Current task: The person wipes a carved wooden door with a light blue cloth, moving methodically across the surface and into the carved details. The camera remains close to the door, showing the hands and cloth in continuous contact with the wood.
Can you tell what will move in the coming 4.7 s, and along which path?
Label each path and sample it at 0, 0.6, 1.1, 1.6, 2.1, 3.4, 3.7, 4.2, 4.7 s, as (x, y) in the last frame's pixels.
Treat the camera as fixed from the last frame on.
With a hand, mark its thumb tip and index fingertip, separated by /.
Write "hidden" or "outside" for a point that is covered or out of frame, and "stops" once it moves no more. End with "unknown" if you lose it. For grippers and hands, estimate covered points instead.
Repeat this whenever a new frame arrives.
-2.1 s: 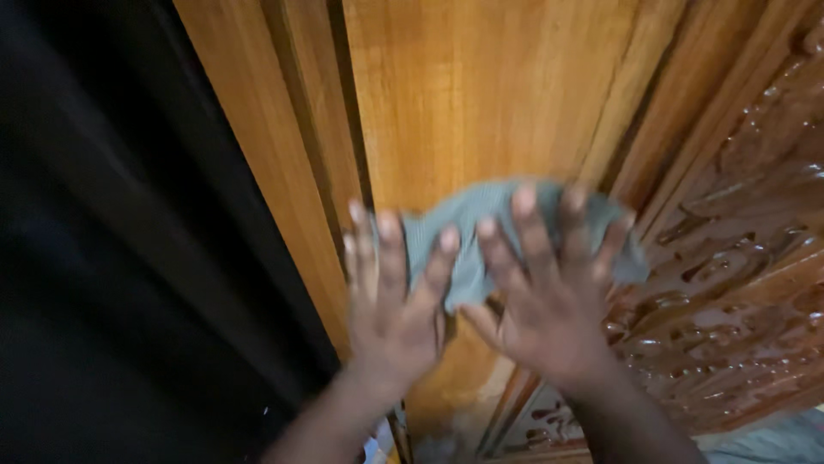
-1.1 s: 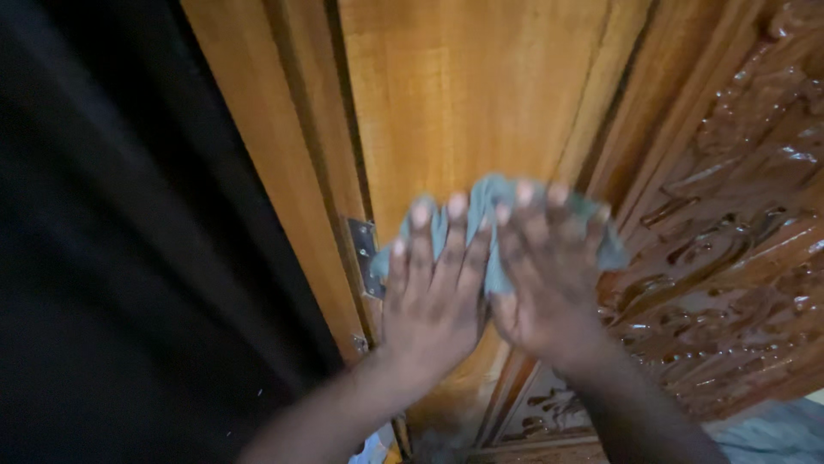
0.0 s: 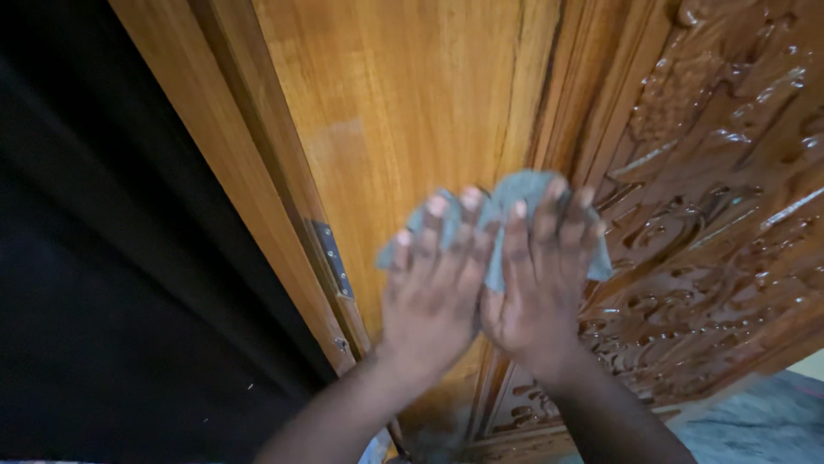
light blue cloth: (497, 229) (451, 373) (434, 220) (426, 368) (436, 259) (444, 273) (441, 364) (434, 245) (424, 332)
left hand: (468, 272)/(481, 224) (445, 389)/(444, 361) (415, 273)/(405, 226) (414, 394)/(406, 368) (425, 300)/(393, 266) (433, 295)/(430, 262) (433, 389)/(437, 360) (410, 285)/(416, 246) (397, 356)/(399, 330)
right hand: (499, 271)/(525, 215) (445, 394)/(453, 360) (428, 274)/(441, 215) (418, 395)/(417, 367) (432, 308)/(424, 258) (454, 308)/(452, 258) (444, 393)/(453, 358) (433, 293)/(444, 240) (401, 364)/(405, 331)

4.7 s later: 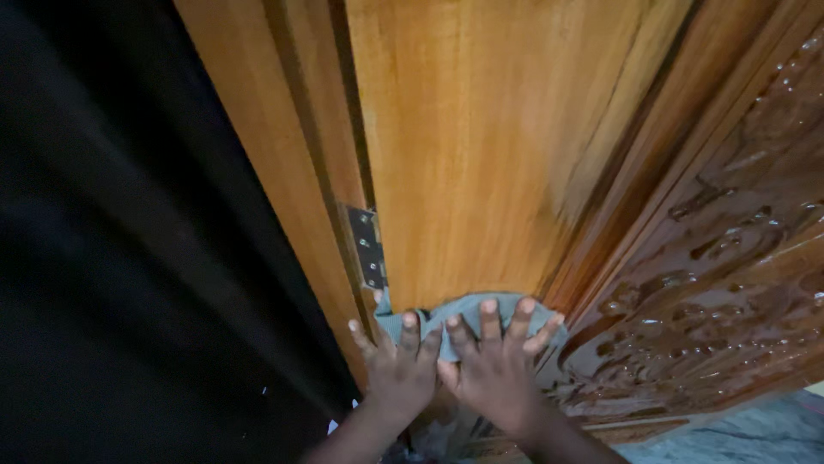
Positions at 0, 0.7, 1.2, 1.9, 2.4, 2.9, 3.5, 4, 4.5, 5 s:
light blue cloth: (466, 322) (474, 257) (468, 350) (489, 246) (455, 376) (499, 237) (467, 362) (549, 237) (521, 354) (635, 249)
left hand: (432, 344)/(439, 317) (455, 282)/(455, 250) (448, 367)/(456, 342) (452, 279)/(478, 236) (442, 395)/(442, 369) (470, 270)/(482, 222) (454, 379)/(461, 352) (513, 270)/(530, 225) (511, 378)/(524, 347) (602, 278)/(642, 231)
right hand: (438, 353)/(452, 320) (471, 309)/(484, 258) (460, 378)/(471, 342) (457, 306)/(501, 239) (448, 402)/(455, 368) (476, 289)/(506, 219) (461, 387)/(474, 354) (510, 284)/(562, 229) (500, 382)/(531, 345) (584, 282)/(678, 224)

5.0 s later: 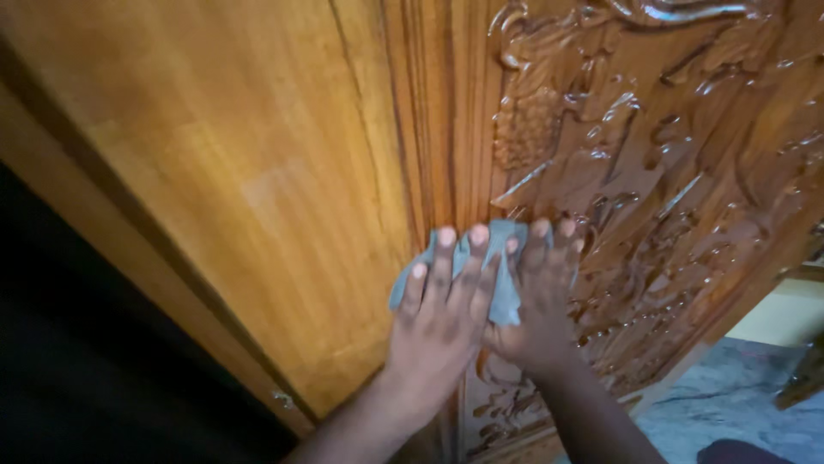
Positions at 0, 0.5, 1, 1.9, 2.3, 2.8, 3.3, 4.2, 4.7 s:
light blue cloth: (489, 264) (485, 342) (515, 301) (508, 336) (627, 265) (729, 271) (676, 265) (573, 310) (717, 224)
left hand: (472, 296)/(487, 248) (472, 366)/(473, 335) (507, 340)/(506, 297) (511, 385)/(500, 344) (667, 315)/(622, 259) (770, 327)/(743, 260) (738, 334)/(705, 257) (618, 381)/(560, 322) (772, 305)/(720, 234)
right hand: (463, 303)/(511, 236) (470, 361)/(509, 330) (497, 314)/(555, 266) (526, 354)/(546, 313) (639, 282)/(659, 238) (747, 289)/(757, 255) (671, 307)/(724, 250) (610, 331)/(586, 304) (759, 246)/(738, 223)

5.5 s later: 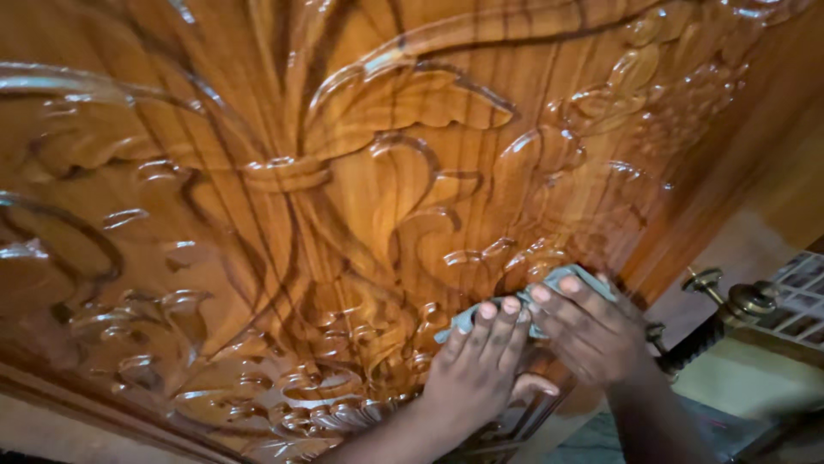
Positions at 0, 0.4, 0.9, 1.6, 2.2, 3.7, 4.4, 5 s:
light blue cloth: (525, 309) (506, 334) (400, 325) (296, 374) (418, 348) (253, 303) (244, 390) (380, 351)
left hand: (554, 383)/(521, 307) (476, 377)/(484, 358) (330, 372)/(326, 353) (262, 429)/(276, 397) (403, 393)/(421, 363) (184, 340)/(199, 332) (260, 437)/(237, 410) (423, 407)/(404, 357)
right hand: (552, 326)/(541, 304) (496, 372)/(504, 339) (366, 370)/(400, 320) (277, 423)/(272, 412) (427, 380)/(432, 372) (241, 324)/(216, 308) (286, 423)/(268, 396) (426, 362)/(430, 353)

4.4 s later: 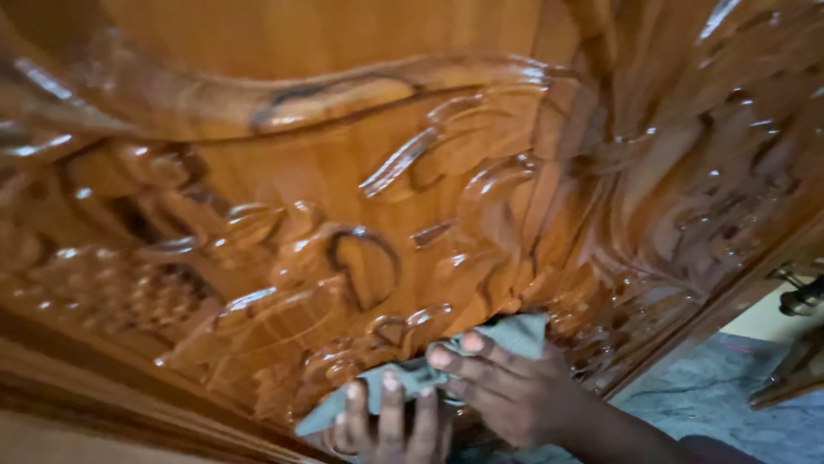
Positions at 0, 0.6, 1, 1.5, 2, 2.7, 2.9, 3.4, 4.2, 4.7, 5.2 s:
light blue cloth: (422, 370) (534, 315) (674, 269) (619, 298) (478, 318) (380, 397) (359, 408) (391, 438) (372, 405) (440, 254) (433, 348)
left hand: (452, 412)/(431, 389) (582, 363)/(561, 318) (697, 342)/(691, 286) (638, 334)/(637, 331) (454, 355)/(453, 341) (284, 440)/(292, 415) (272, 433)/(277, 417) (274, 451)/(271, 423) (259, 433)/(251, 418) (428, 309)/(430, 253) (439, 376)/(432, 351)
right hand: (474, 394)/(448, 372) (597, 317)/(592, 310) (736, 277)/(719, 269) (632, 336)/(627, 318) (490, 374)/(473, 320) (396, 367)/(368, 369) (398, 416)/(369, 408) (488, 370)/(467, 340) (463, 375)/(448, 350) (459, 288)/(471, 220) (455, 361)/(448, 317)

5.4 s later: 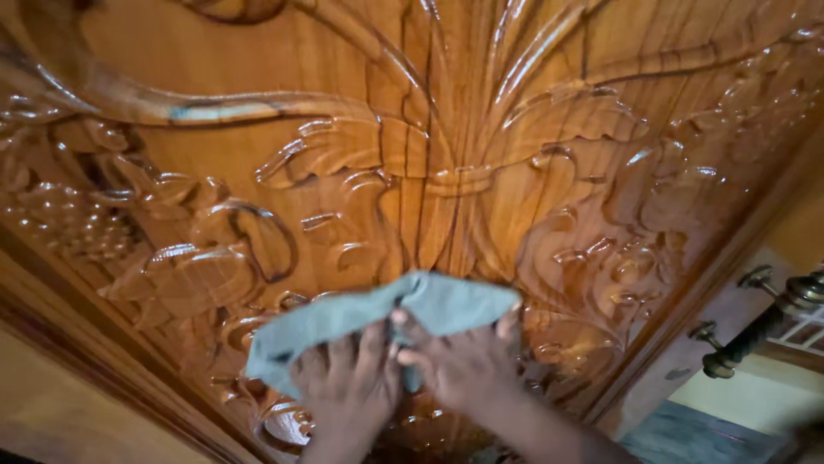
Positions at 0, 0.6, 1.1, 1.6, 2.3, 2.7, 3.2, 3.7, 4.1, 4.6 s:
light blue cloth: (386, 320) (466, 333) (345, 326) (361, 266) (388, 318) (296, 334) (333, 364) (442, 329) (424, 309) (512, 346)
left hand: (388, 347)/(375, 315) (477, 364)/(485, 333) (353, 360)/(328, 326) (380, 316)/(357, 278) (417, 357)/(389, 313) (319, 358)/(262, 328) (361, 378)/(318, 355) (438, 351)/(435, 331) (445, 333)/(429, 309) (532, 357)/(538, 325)
right hand: (407, 354)/(407, 308) (480, 347)/(500, 298) (355, 364)/(349, 319) (376, 336)/(411, 254) (403, 372)/(447, 300) (296, 387)/(321, 334) (362, 395)/(378, 339) (455, 335)/(468, 328) (460, 327)/(463, 309) (543, 346)/(553, 330)

